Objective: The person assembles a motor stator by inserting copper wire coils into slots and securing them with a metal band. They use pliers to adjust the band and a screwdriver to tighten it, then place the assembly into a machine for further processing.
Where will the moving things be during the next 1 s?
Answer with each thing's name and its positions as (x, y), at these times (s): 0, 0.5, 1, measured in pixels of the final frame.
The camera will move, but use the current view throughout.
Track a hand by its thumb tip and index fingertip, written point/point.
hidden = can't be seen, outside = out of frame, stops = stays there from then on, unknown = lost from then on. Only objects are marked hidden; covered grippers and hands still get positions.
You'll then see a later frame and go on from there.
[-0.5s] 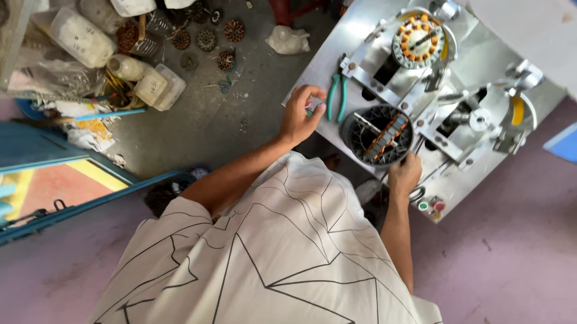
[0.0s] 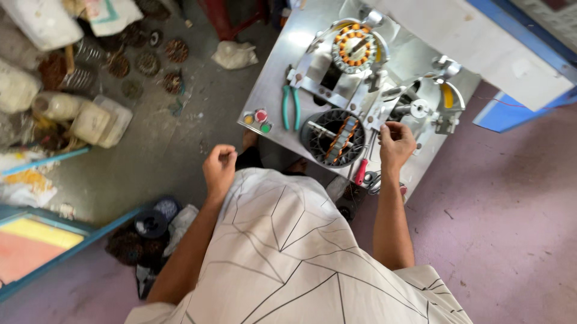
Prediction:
left hand: (234, 152)/(232, 149) (250, 129)/(250, 123) (222, 145)/(218, 140)
right hand: (385, 125)/(388, 124) (360, 147)/(362, 146) (298, 163)/(300, 159)

